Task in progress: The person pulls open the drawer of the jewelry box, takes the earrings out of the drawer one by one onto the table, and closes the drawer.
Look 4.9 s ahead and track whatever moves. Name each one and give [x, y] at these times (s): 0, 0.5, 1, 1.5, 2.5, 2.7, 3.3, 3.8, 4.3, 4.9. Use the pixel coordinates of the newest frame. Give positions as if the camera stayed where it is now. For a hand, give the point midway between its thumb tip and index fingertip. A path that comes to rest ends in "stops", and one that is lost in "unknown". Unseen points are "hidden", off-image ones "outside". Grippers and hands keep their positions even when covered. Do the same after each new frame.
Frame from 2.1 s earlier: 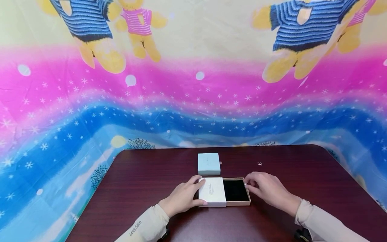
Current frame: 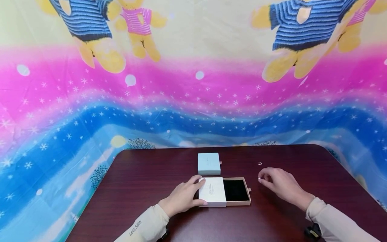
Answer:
pearl earring: [259, 178] [261, 178] [263, 179] [265, 181] [266, 183] stops
right hand: [261, 181] [264, 180] [266, 181] [268, 183] [268, 185] [269, 186] [272, 187] stops

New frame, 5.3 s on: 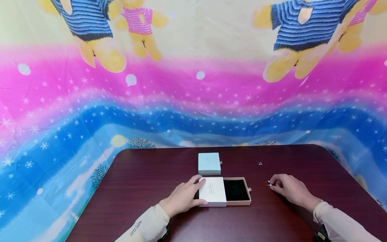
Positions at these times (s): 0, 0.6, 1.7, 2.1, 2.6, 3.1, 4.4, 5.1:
right hand: [273, 188] [274, 188] [271, 185] [268, 186] [265, 188] [261, 189] [254, 192] [251, 191]

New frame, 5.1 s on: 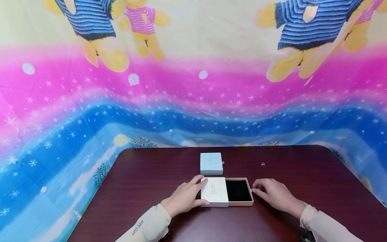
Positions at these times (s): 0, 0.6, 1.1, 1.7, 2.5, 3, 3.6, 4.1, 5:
right hand: [254, 191] [252, 192] [253, 192] [251, 192] [248, 192] [248, 192] [246, 193] stops

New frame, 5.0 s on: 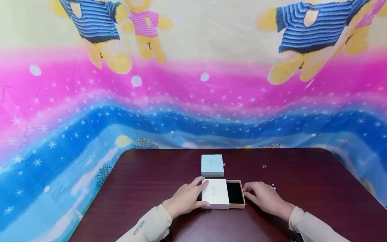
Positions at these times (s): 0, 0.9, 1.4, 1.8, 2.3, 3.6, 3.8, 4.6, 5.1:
right hand: [245, 195] [243, 195] [242, 195] [242, 195] [240, 195] [237, 195] [236, 195] [233, 195] [231, 195]

